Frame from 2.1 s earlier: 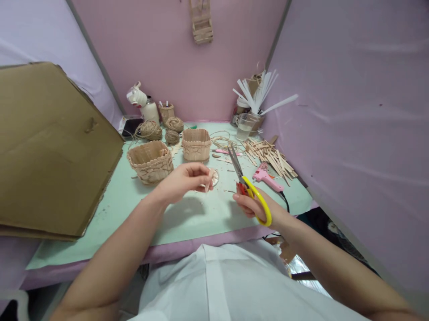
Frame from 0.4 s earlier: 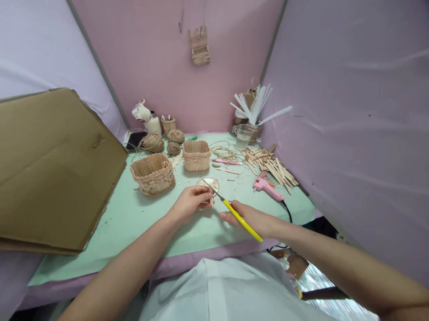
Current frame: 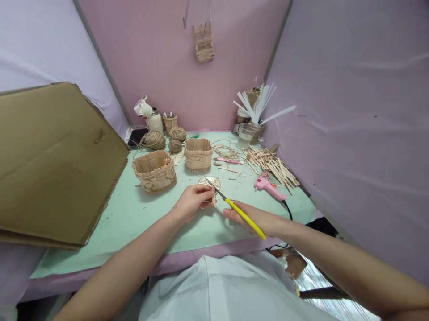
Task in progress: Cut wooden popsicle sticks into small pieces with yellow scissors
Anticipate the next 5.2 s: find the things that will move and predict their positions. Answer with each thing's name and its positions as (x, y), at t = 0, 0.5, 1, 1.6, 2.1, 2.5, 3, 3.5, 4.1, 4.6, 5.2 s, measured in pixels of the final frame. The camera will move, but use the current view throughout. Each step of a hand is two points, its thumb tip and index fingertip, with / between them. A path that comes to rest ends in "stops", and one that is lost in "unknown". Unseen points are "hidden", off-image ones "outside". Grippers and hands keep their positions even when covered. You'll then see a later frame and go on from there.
yellow and red handled scissors: (232, 204) (230, 204) (228, 203) (227, 201) (227, 202) (245, 190) (245, 179) (233, 208) (232, 210) (233, 212) (249, 233)
small wooden popsicle stick piece: (214, 198) (214, 198) (213, 197) (214, 199) (213, 199) (203, 186) (216, 193) (215, 189) (216, 193) (217, 196) (224, 224)
left hand: (217, 192)/(217, 195) (218, 192)/(216, 195) (216, 192)/(216, 195) (214, 195)/(215, 195) (215, 195)/(215, 196) (208, 183)/(206, 183) (219, 194)/(217, 194) (214, 188)/(215, 188) (219, 194)/(218, 196) (221, 197)/(218, 199) (233, 215)/(231, 219)
right hand: (223, 212)/(234, 218) (221, 211)/(234, 220) (220, 209)/(235, 219) (218, 203)/(236, 216) (217, 206)/(235, 215) (238, 196)/(250, 206) (227, 192)/(235, 191) (227, 214)/(235, 222) (226, 217)/(234, 227) (226, 220)/(234, 228) (244, 243)/(257, 248)

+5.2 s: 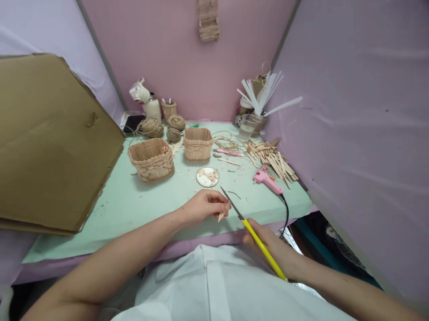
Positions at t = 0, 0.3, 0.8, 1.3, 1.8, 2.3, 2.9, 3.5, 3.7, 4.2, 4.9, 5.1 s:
yellow and red handled scissors: (247, 225) (248, 225) (253, 234) (261, 242) (261, 206) (254, 188) (245, 210) (242, 213) (246, 219) (252, 230) (256, 242) (258, 240)
small wooden popsicle stick piece: (222, 215) (225, 217) (232, 218) (232, 218) (230, 206) (226, 211) (223, 200) (226, 204) (230, 211) (236, 222) (236, 234) (233, 232)
left hand: (232, 207)/(229, 210) (235, 210)/(234, 213) (235, 217)/(237, 221) (236, 220)/(233, 224) (231, 207)/(230, 207) (231, 206)/(232, 209) (225, 195)/(226, 196) (224, 200)/(228, 200) (229, 205)/(233, 204) (238, 213)/(235, 214) (239, 223)/(234, 224) (237, 223)/(233, 227)
right hand: (241, 234)/(253, 239) (244, 235)/(255, 238) (248, 243)/(261, 246) (257, 250)/(266, 251) (249, 215)/(258, 219) (232, 202)/(239, 200) (240, 221)/(249, 216) (235, 224)/(245, 218) (240, 231)/(250, 227) (248, 239)/(259, 245) (253, 251)/(267, 260) (255, 246)/(269, 257)

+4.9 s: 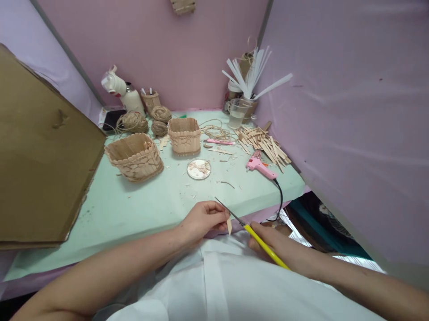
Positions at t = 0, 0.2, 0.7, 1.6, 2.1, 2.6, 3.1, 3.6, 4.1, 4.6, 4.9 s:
yellow and red handled scissors: (249, 230) (252, 228) (246, 219) (245, 222) (245, 221) (251, 217) (247, 220) stops
small wooden popsicle stick piece: (229, 225) (226, 224) (221, 208) (222, 212) (223, 217) (224, 207) (222, 206) (224, 211) (221, 208) stops
left hand: (231, 214)/(227, 215) (229, 214)/(226, 218) (223, 207)/(225, 208) (222, 210)/(227, 210) (225, 211)/(229, 210) (227, 206)/(228, 208) (224, 210)/(227, 208) (226, 211)/(228, 213) (224, 209)/(228, 208) stops
right hand: (247, 240)/(261, 246) (249, 234)/(263, 243) (244, 234)/(254, 228) (244, 233)/(248, 229) (247, 237)/(249, 227) (248, 231)/(256, 229) (245, 234)/(248, 220) (248, 235)/(251, 232) (250, 232)/(254, 226) (250, 235)/(251, 222) (249, 234)/(251, 223)

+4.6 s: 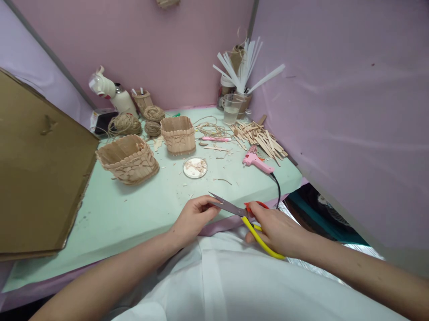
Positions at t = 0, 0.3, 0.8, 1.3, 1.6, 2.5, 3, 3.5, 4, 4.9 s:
yellow and red handled scissors: (245, 217) (246, 217) (247, 218) (250, 209) (247, 195) (226, 187) (226, 188) (226, 189) (231, 196) (240, 183)
small wooden popsicle stick piece: (217, 206) (217, 206) (220, 208) (220, 203) (215, 198) (197, 176) (198, 178) (198, 178) (204, 183) (210, 186)
left hand: (219, 209)/(224, 207) (219, 210)/(224, 207) (221, 209)/(226, 208) (222, 205)/(223, 204) (218, 198)/(217, 200) (198, 176)/(202, 173) (199, 178)/(202, 176) (201, 179)/(205, 177) (206, 185)/(210, 183) (213, 186)/(213, 184)
right hand: (248, 231)/(249, 218) (248, 230)/(249, 219) (248, 229)/(250, 224) (245, 219)/(257, 226) (239, 206)/(249, 213) (222, 198)/(230, 189) (222, 199)/(231, 191) (223, 200)/(231, 191) (229, 206)/(234, 200) (231, 193)/(238, 195)

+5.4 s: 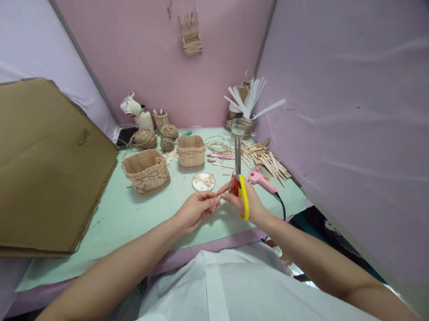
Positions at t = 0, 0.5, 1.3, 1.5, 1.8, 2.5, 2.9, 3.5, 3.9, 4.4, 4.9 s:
yellow and red handled scissors: (241, 180) (238, 178) (239, 179) (243, 174) (237, 199) (230, 207) (228, 206) (224, 205) (222, 202) (220, 199) (219, 199)
small wooden popsicle stick piece: (219, 199) (214, 195) (220, 198) (220, 200) (210, 190) (213, 197) (212, 197) (210, 198) (206, 196) stops
left hand: (221, 199)/(220, 199) (218, 197)/(214, 195) (222, 201)/(223, 202) (221, 200)/(222, 201) (213, 190)/(212, 191) (214, 192)/(213, 195) (214, 191)/(211, 194) (212, 193)/(209, 196) (208, 192)/(206, 195) stops
right hand: (220, 193)/(228, 189) (221, 188)/(230, 187) (221, 191)/(229, 190) (226, 185)/(233, 186) (231, 207)/(239, 212) (224, 218)/(233, 222) (221, 215)/(234, 224) (215, 210)/(230, 222) (211, 205)/(226, 216) (210, 205)/(225, 213) (209, 204)/(227, 212)

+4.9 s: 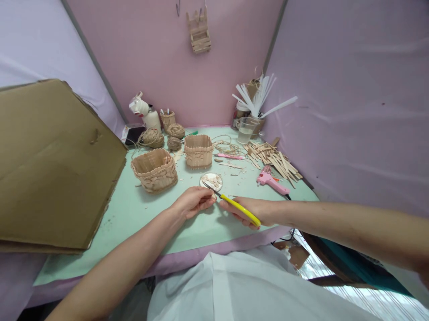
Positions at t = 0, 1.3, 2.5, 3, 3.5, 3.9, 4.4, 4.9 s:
yellow and red handled scissors: (229, 200) (251, 201) (239, 212) (246, 222) (257, 232) (258, 238) (270, 228) (267, 203)
small wooden popsicle stick piece: (214, 195) (212, 187) (222, 198) (227, 207) (238, 216) (237, 220) (236, 212) (226, 201)
left hand: (215, 194)/(214, 195) (214, 186)/(212, 184) (227, 197)/(224, 197) (231, 206)/(230, 209) (240, 218)/(241, 219) (240, 222)/(242, 223) (239, 213)/(238, 213) (230, 199)/(228, 196)
right hand: (219, 205)/(237, 214) (249, 211)/(253, 211) (234, 220)/(242, 227) (239, 233)/(251, 237) (252, 245)/(263, 247) (253, 251)/(266, 252) (263, 238)/(275, 245) (256, 212)/(264, 218)

